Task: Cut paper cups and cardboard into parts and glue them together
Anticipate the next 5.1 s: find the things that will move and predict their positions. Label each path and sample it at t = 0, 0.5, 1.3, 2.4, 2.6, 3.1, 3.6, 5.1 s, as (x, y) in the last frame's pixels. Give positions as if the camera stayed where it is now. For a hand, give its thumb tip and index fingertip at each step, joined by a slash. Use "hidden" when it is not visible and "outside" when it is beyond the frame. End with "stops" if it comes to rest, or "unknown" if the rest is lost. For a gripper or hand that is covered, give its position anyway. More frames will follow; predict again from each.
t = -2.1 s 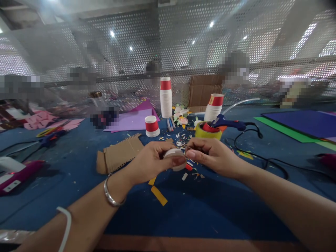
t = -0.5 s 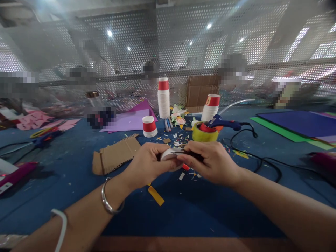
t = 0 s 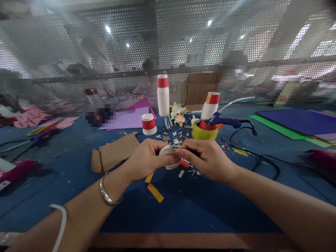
larger white paper cup base: (170, 157) (170, 153) (164, 145) (161, 145) (162, 146) (161, 147) (158, 153) (167, 154)
left hand: (182, 160)/(172, 165) (182, 155)/(172, 161) (174, 148)/(168, 147) (167, 145)/(159, 152) (168, 146)/(158, 153) (169, 149)/(159, 155) (172, 158)/(163, 160) (180, 152)/(173, 158)
right hand: (177, 151)/(189, 162) (178, 144)/(190, 156) (178, 141)/(188, 151) (178, 147)/(191, 157) (177, 148)/(191, 157) (178, 150)/(192, 160) (177, 154)/(196, 163) (180, 149)/(197, 158)

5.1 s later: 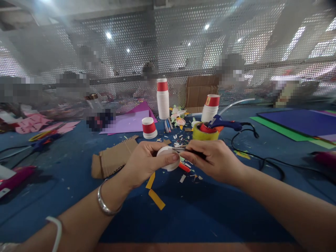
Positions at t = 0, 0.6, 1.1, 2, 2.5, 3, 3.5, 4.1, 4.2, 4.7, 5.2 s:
larger white paper cup base: (169, 158) (169, 161) (168, 164) (168, 163) (168, 165) (168, 167) (167, 166) (170, 166) (170, 164) (170, 157) (173, 162)
dark-handled scissors: (191, 151) (191, 152) (190, 153) (191, 154) (192, 155) (191, 157) (191, 156) (192, 149) (192, 149) (189, 154) (194, 167)
left hand: (181, 156)/(175, 162) (183, 159)/(176, 164) (183, 160)/(174, 167) (185, 161)/(176, 168) (183, 163)/(174, 168) (184, 167)/(174, 169) (182, 169)/(176, 170) (184, 165)/(178, 170) (184, 159)/(179, 169) (179, 154)/(175, 155) (178, 152)/(177, 160)
right hand: (182, 153)/(199, 162) (181, 155)/(198, 161) (180, 156)/(196, 163) (180, 156)/(195, 163) (179, 156)/(196, 163) (179, 158)/(194, 164) (178, 157)/(191, 165) (179, 150)/(194, 158) (180, 149)/(194, 156) (187, 157)/(191, 157) (190, 154)/(196, 162)

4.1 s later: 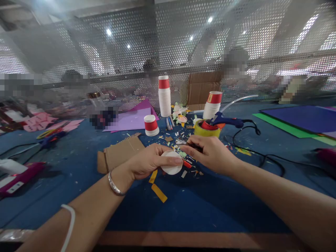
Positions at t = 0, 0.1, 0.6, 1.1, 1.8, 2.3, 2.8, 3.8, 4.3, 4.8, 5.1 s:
larger white paper cup base: (172, 162) (172, 160) (172, 153) (174, 159) (175, 168) (175, 151) (180, 157) (183, 178) stops
smaller white paper cup base: hidden hidden hidden hidden hidden (173, 151) (177, 155) (165, 171) stops
dark-handled scissors: (193, 146) (193, 146) (190, 151) (195, 164) (200, 171) stops
left hand: (185, 161)/(179, 166) (185, 156)/(180, 165) (180, 151)/(177, 151) (179, 149)/(178, 156) (182, 159)/(178, 166) (180, 151)/(174, 150) (185, 149)/(175, 151) (155, 160)/(162, 154) (161, 163)/(166, 162) (150, 137)/(156, 133) (143, 146)/(141, 137)
right hand: (180, 147)/(194, 155) (181, 146)/(195, 153) (188, 154)/(192, 154) (191, 151)/(197, 159) (186, 152)/(183, 155) (184, 148)/(184, 152) (187, 150)/(188, 154) (184, 164)/(192, 168) (184, 161)/(193, 166) stops

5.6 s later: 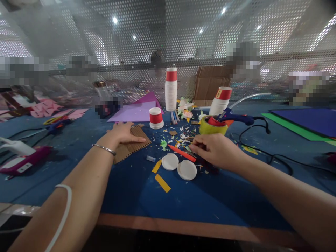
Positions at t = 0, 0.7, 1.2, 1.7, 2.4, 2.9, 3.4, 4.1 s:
small brown cardboard piece: hidden hidden hidden hidden (189, 124) (191, 138) (188, 139) (179, 137)
left hand: (145, 140)/(132, 123) (136, 123)/(137, 119) (185, 120)/(187, 122) (197, 123)/(196, 121) (190, 126)/(192, 127) (190, 141)/(188, 134) (187, 140)/(182, 133) (178, 131)/(174, 134)
right hand: (192, 146)/(198, 152) (202, 127)/(215, 139) (213, 118)/(219, 131) (215, 117)/(220, 130) (201, 121)/(205, 136) (191, 132)/(200, 142) (188, 145)/(187, 135) (190, 142)/(191, 141)

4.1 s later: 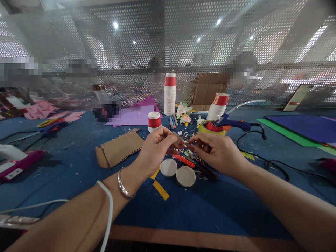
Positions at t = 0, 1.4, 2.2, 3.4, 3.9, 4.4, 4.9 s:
dark-handled scissors: (204, 170) (198, 152) (194, 143) (194, 143) (194, 142) (195, 144) (197, 145)
left hand: (178, 136)/(174, 139) (184, 135)/(182, 144) (184, 135)/(182, 140) (187, 139)/(183, 145) (185, 140)/(184, 146) (187, 142)/(186, 150) (181, 139)/(182, 143)
right hand: (190, 147)/(190, 147) (192, 148)/(196, 153) (188, 142)/(187, 139) (188, 148)/(186, 145) (187, 143)/(188, 144) (188, 145)/(186, 145) (190, 146)/(192, 149)

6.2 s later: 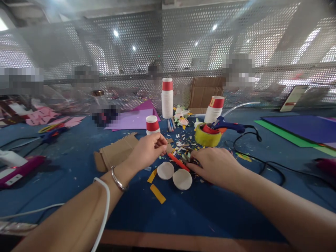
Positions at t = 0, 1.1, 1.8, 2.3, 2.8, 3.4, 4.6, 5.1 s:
larger white paper cup base: (182, 179) (182, 179) (182, 165) (181, 159) (170, 142) (171, 143) (190, 187) (190, 187)
dark-handled scissors: (195, 164) (201, 173) stops
blue hot glue gun: (227, 125) (227, 125) (223, 113) (238, 86) (238, 79) (233, 79) (231, 106) (228, 115)
left hand: (168, 148)/(168, 146) (187, 199)/(183, 171) (184, 179)/(183, 161) (184, 170)/(182, 154) (176, 150)/(169, 136) (177, 151)/(170, 136) (162, 140)/(164, 141) (158, 159)/(154, 160)
right hand: (190, 161)/(198, 165) (229, 115)/(230, 116) (228, 118)/(232, 123) (242, 101)/(247, 102) (245, 96)/(249, 105) (240, 102)/(235, 108) (218, 122)/(229, 126) (218, 125)/(228, 131)

